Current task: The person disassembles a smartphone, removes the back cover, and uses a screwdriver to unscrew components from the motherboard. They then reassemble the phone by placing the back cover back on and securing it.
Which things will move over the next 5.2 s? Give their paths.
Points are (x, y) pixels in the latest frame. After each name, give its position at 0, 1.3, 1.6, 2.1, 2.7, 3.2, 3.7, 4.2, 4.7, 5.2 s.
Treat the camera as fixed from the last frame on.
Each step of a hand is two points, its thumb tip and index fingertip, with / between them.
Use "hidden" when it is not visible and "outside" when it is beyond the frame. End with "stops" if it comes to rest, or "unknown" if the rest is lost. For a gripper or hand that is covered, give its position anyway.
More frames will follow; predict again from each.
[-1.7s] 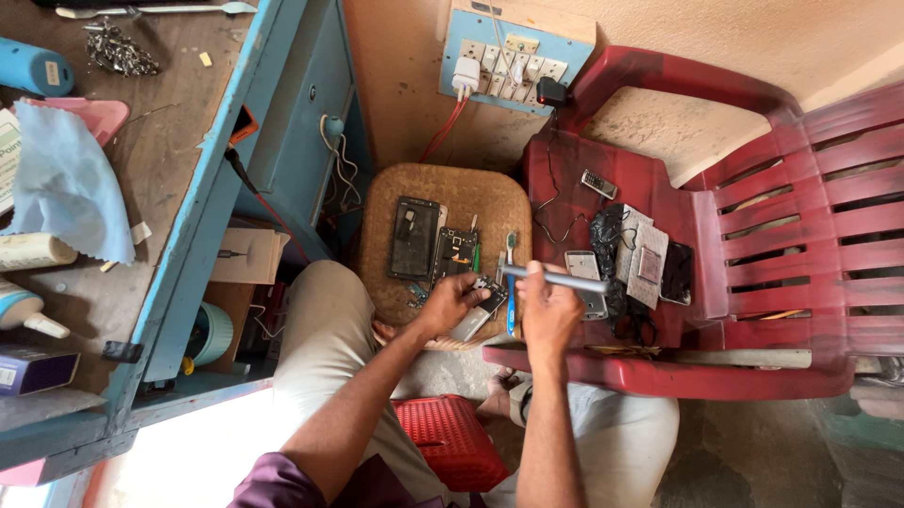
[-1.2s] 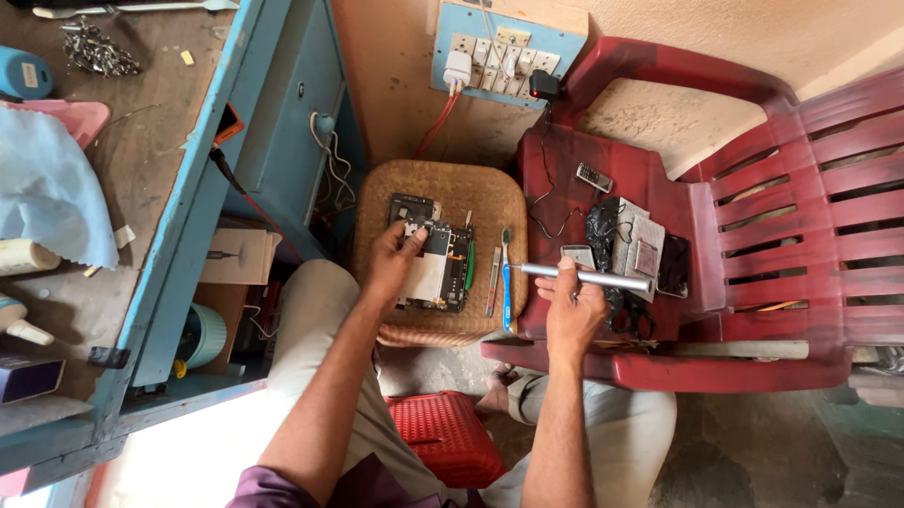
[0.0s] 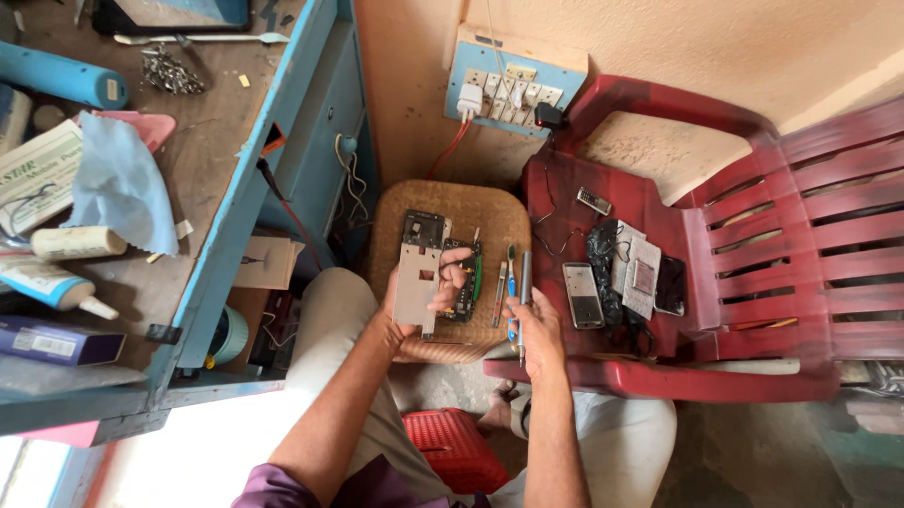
silver screwdriver: (525, 292) (523, 282) (521, 283) (517, 282) (512, 281) (511, 280) (515, 280) (518, 281) (493, 279) (484, 267)
white metal phone plate: (418, 285) (466, 266) (467, 261) (465, 258) (463, 259) (463, 258) (461, 256) (454, 251) (447, 242) (454, 252)
left hand: (429, 257)/(466, 254) (445, 266)/(456, 276) (452, 271)/(455, 286) (452, 270)/(455, 283) (451, 268)/(453, 282) (451, 270)/(453, 282) (450, 268)/(453, 282) (443, 262)/(447, 276) (435, 256)/(442, 266) (440, 263)/(446, 274)
right hand: (511, 300)/(516, 287) (485, 309)/(501, 303) (488, 307)/(500, 301) (483, 305)/(494, 296) (488, 307)/(490, 295) (482, 308)/(490, 293) (489, 306)/(494, 293) (493, 306)/(498, 293) (484, 317)/(495, 284) (486, 295)/(482, 289)

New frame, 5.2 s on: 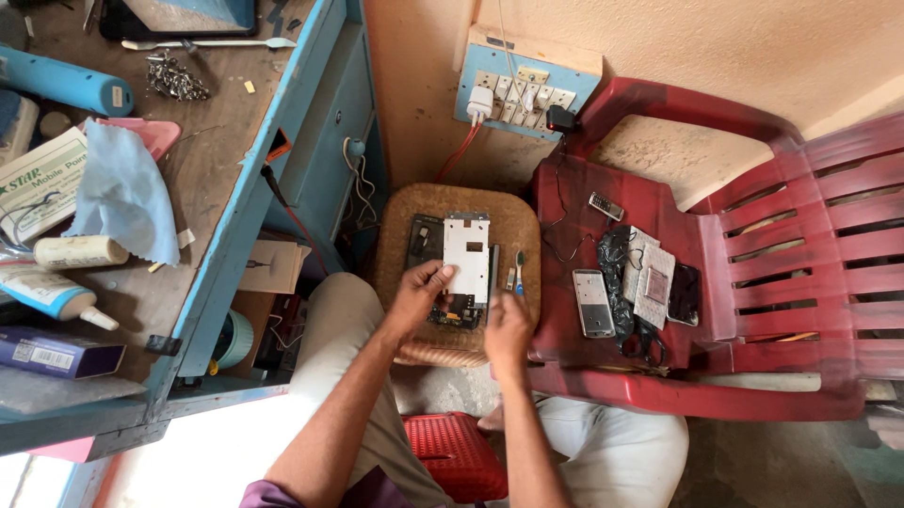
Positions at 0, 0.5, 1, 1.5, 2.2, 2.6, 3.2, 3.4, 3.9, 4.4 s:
white metal phone plate: (466, 258) (480, 273) (463, 282) (451, 297) (472, 302) (469, 300) (474, 310) stops
left hand: (452, 269)/(458, 280) (453, 271)/(469, 279) (441, 261)/(453, 269) (431, 260)/(444, 259) (470, 308)/(477, 295) stops
right hand: (498, 301)/(493, 295) (492, 305)/(490, 302) (474, 315)/(473, 313) (473, 315)/(468, 313) (496, 306)/(496, 296) (491, 307)/(490, 300) stops

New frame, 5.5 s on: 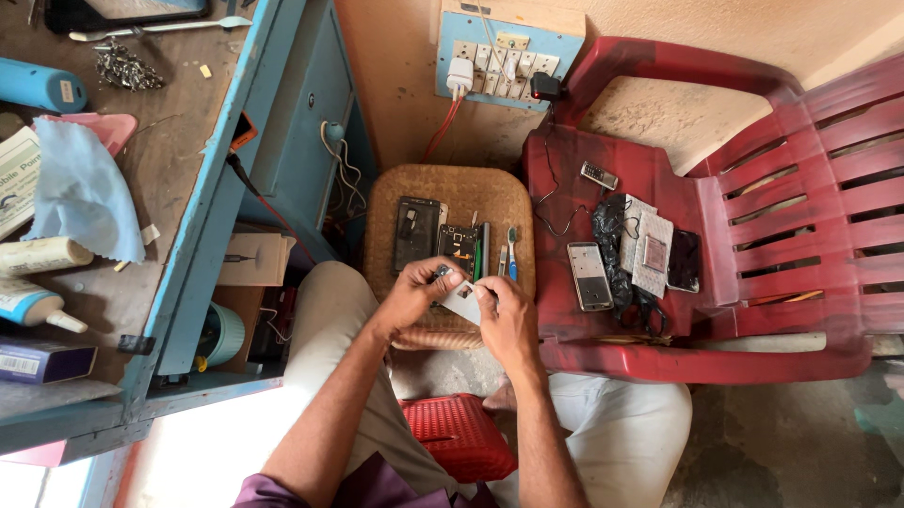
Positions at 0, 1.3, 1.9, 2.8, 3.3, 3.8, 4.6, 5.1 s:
white metal phone plate: (460, 295) (461, 309) (470, 286) (471, 288) (466, 287) (467, 288) (448, 273) (463, 267)
left hand: (459, 277)/(465, 282) (465, 288)/(464, 288) (463, 286)/(471, 276) (459, 284)/(468, 275) (456, 280)/(465, 270) (455, 279)/(467, 271) (441, 260)/(450, 254) (447, 265)/(453, 270)

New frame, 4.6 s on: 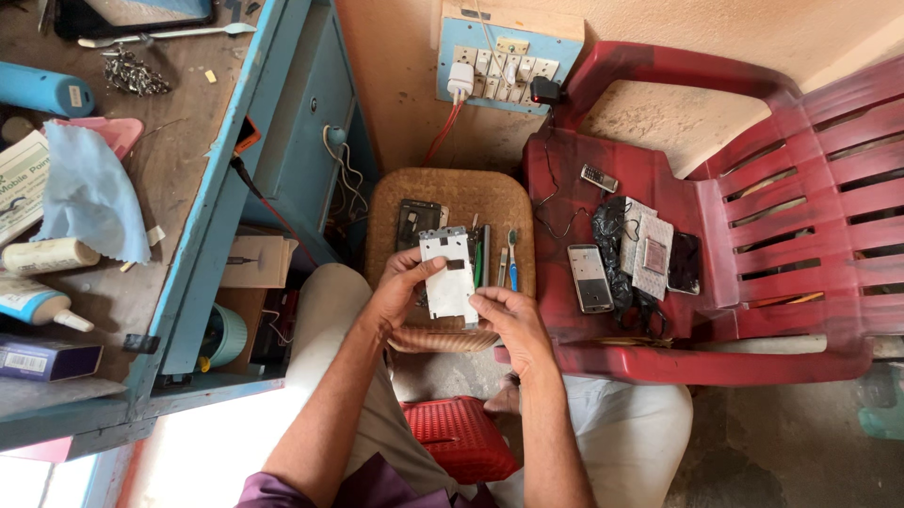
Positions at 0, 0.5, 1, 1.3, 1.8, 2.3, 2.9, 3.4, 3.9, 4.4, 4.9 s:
white metal phone plate: (448, 274) (462, 268) (462, 268) (461, 266) (540, 247) (540, 250) (525, 254) (547, 252) (481, 267) (443, 286) (433, 281)
black phone body with exposed motherboard: (456, 244) (456, 244) (456, 244) (456, 244) (456, 244) (456, 244) (460, 269) (436, 243) (425, 232) (403, 232) (393, 235)
left hand: (441, 261)/(450, 255) (447, 266)/(453, 271) (444, 265)/(454, 269) (445, 264)/(454, 270) (433, 247)/(446, 248) (447, 274)/(437, 272) (439, 276)/(433, 264) (412, 251)/(417, 253) (415, 250)/(424, 237) (401, 258)/(402, 227) (398, 240)/(398, 221)
right hand: (475, 300)/(473, 295) (483, 291)/(480, 284) (483, 288)/(477, 283) (483, 289)/(478, 286) (553, 276)/(547, 270) (553, 276)/(546, 272) (540, 277)/(533, 271) (558, 278)/(553, 275) (495, 290)/(493, 282) (457, 307)/(462, 286) (477, 305)/(478, 297)

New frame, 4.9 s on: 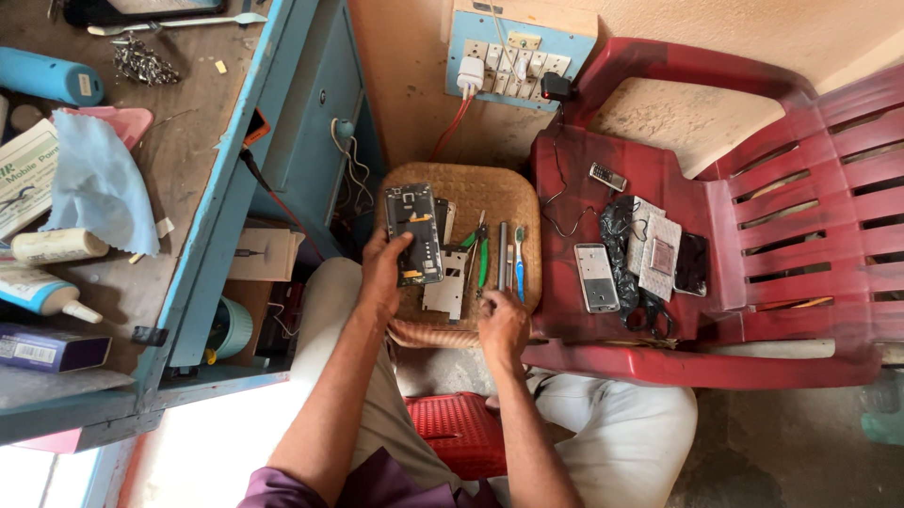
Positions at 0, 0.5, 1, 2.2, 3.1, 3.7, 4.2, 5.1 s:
white metal phone plate: (445, 285) (445, 285) (445, 285) (445, 285) (445, 285) (445, 285) (446, 279) (461, 255)
black phone body with exposed motherboard: (414, 236) (440, 254) (445, 258) (501, 305) (501, 305) (411, 245) (415, 247) (424, 254)
left hand: (408, 236)/(408, 218) (434, 258)/(438, 239) (439, 262)/(444, 243) (501, 313)/(506, 291) (499, 311)/(504, 290) (406, 247)/(404, 226) (408, 249)/(410, 227) (406, 241)/(423, 234)
right hand: (485, 304)/(487, 296) (474, 310)/(485, 295) (482, 293)/(489, 287) (515, 267)/(527, 264) (514, 273)/(527, 261) (474, 295)/(486, 286) (446, 311)/(456, 298) (493, 294)/(490, 286)

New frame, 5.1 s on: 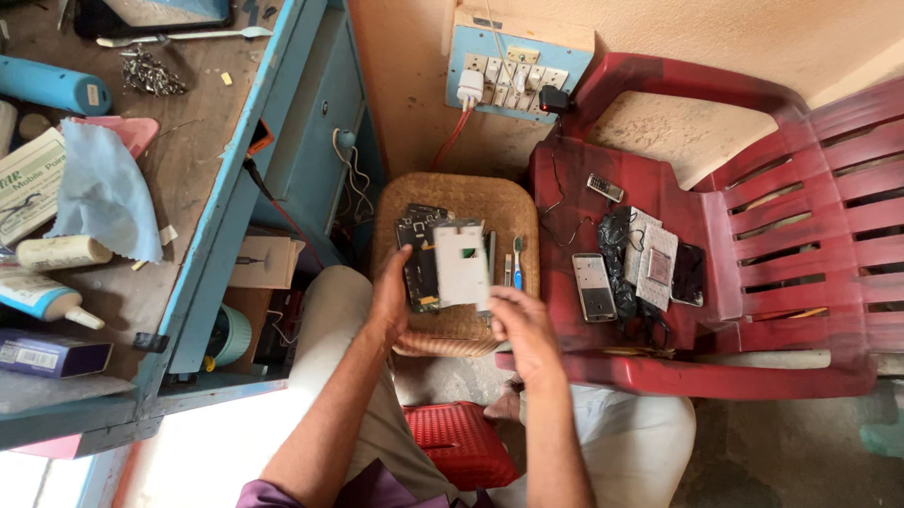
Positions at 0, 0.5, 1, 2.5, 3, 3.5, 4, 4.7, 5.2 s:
white metal phone plate: (460, 264) (444, 270) (443, 270) (485, 261) (485, 267) hidden hidden hidden hidden
black phone body with exposed motherboard: (422, 262) (446, 282) (445, 282) (454, 279) (453, 279) (486, 305) (493, 310) stops
left hand: (405, 249)/(421, 243) (419, 252)/(437, 251) (425, 256)/(433, 249) (446, 264)/(456, 264) (446, 265)/(455, 263) (478, 292)/(487, 287) (487, 300)/(494, 300) stops
right hand: (490, 303)/(487, 295) (470, 304)/(470, 297) (469, 306)/(469, 300) (505, 294)/(503, 288) (498, 298)/(497, 292) (515, 284)/(521, 275) (516, 284)/(524, 277) stops

